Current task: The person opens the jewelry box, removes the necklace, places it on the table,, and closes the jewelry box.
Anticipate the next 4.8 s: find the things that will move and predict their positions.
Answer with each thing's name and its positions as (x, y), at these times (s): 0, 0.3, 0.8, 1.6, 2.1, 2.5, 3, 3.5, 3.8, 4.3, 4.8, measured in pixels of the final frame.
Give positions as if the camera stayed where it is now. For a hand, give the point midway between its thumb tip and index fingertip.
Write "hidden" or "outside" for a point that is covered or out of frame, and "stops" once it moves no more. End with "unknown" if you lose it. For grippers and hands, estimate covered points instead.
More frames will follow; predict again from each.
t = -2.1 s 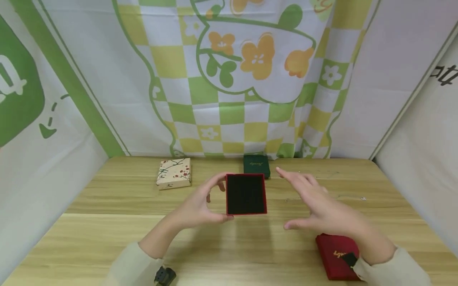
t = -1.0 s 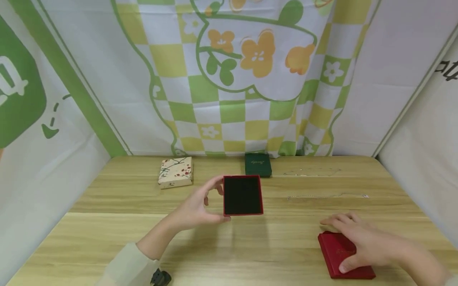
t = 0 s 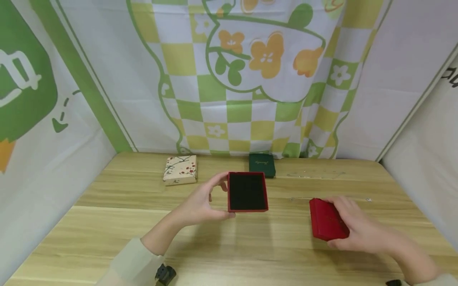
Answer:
red jewelry box lid with gold lettering: (328, 219) (315, 201) (288, 191) (273, 189) (266, 192) (265, 193) (265, 194) (265, 194) (263, 195) (259, 198) (257, 197)
left hand: (229, 192) (232, 191) (237, 192) (240, 191) (244, 194) (245, 195) (244, 194) (245, 194) (243, 194) (241, 187) (239, 188)
right hand: (315, 220) (302, 201) (276, 190) (261, 187) (255, 190) (253, 192) (253, 193) (251, 193) (250, 194) (247, 195) (259, 182)

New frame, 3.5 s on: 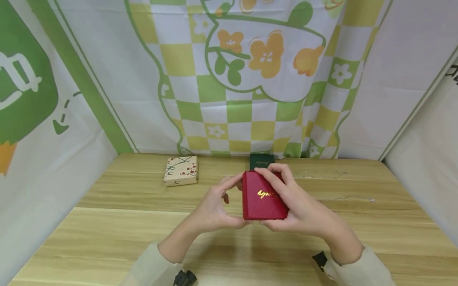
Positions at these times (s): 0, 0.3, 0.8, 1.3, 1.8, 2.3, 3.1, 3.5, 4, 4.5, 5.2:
left hand: (245, 195) (243, 194) (241, 187) (239, 189) (240, 187) (248, 181) (257, 190) (253, 190) (220, 169) (177, 156) (164, 162)
right hand: (251, 194) (250, 194) (247, 196) (260, 182) (264, 183) (268, 183) (272, 191) (269, 193) (273, 170) (250, 160) (208, 162)

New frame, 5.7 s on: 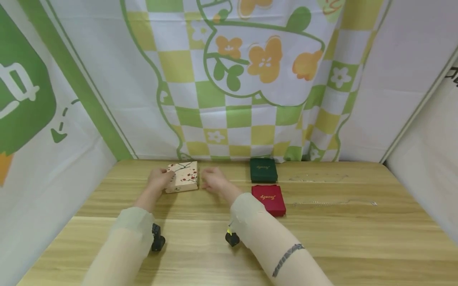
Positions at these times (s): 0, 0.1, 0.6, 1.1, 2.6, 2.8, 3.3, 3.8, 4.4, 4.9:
cream floral box lid: (182, 176) (182, 176) (184, 178) (189, 180) (236, 182) (244, 185) (257, 197) (265, 204) (273, 217) (271, 215)
left hand: (164, 171) (164, 172) (169, 174) (177, 180) (214, 175) (221, 177) (233, 187) (239, 193) (247, 201) (244, 211)
right hand: (196, 172) (193, 173) (195, 175) (199, 179) (246, 177) (253, 179) (269, 192) (276, 201) (273, 215) (272, 216)

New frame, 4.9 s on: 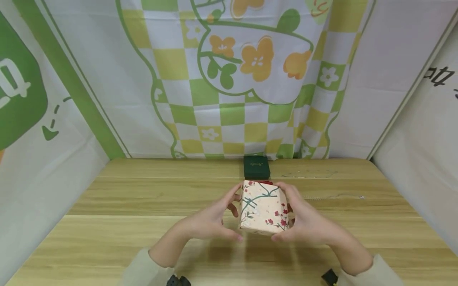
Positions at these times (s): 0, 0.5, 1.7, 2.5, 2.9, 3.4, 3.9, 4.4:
cream floral box lid: (264, 207) (262, 205) (261, 202) (274, 193) (283, 181) (288, 199) (343, 183) (370, 196)
cream box base with white interior: hidden hidden hidden (259, 216) (260, 207) (259, 212) (261, 205) (261, 204)
black foam insert with silver necklace: hidden hidden hidden (250, 217) (259, 207) (256, 210) (261, 205) (261, 204)
right hand: (265, 209) (263, 208) (264, 206) (277, 199) (284, 192) (286, 207) (344, 190) (369, 199)

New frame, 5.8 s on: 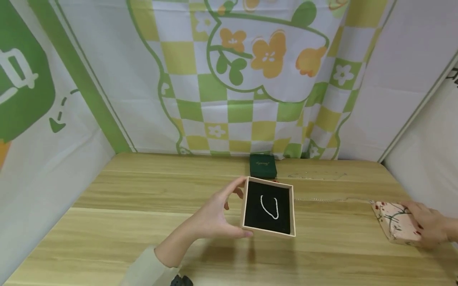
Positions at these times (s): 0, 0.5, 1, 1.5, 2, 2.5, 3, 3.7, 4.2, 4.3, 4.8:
cream floral box lid: (404, 221) (415, 226) stops
cream box base with white interior: (268, 207) (269, 205) (269, 202) (268, 197) (267, 202) (271, 209) (271, 208) (274, 226) (279, 222) stops
black foam insert with silver necklace: (268, 207) (269, 205) (268, 202) (267, 197) (267, 202) (270, 210) (272, 209) (273, 222) (278, 220) (278, 218) (275, 212)
left hand: (244, 202) (243, 201) (242, 199) (242, 196) (245, 199) (251, 209) (250, 207) (251, 219) (252, 217) (253, 216) (249, 212)

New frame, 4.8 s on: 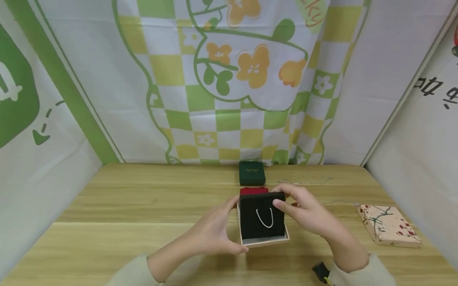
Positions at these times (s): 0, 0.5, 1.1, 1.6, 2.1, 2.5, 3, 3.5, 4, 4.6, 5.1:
cream box base with white interior: (263, 226) (260, 231) (258, 240) (254, 249) (256, 251) (259, 256) stops
black foam insert with silver necklace: (263, 216) (265, 205) (278, 190) (294, 189) (303, 196) (299, 198) (294, 198) (289, 195) (274, 198) (266, 199) (261, 195)
left hand: (239, 217) (237, 223) (236, 234) (234, 239) (234, 245) (237, 250) (235, 252) (241, 220) (249, 194) (249, 196) (244, 192)
right hand: (264, 199) (268, 189) (281, 174) (297, 172) (306, 179) (301, 182) (296, 182) (292, 179) (277, 182) (270, 177) (256, 203)

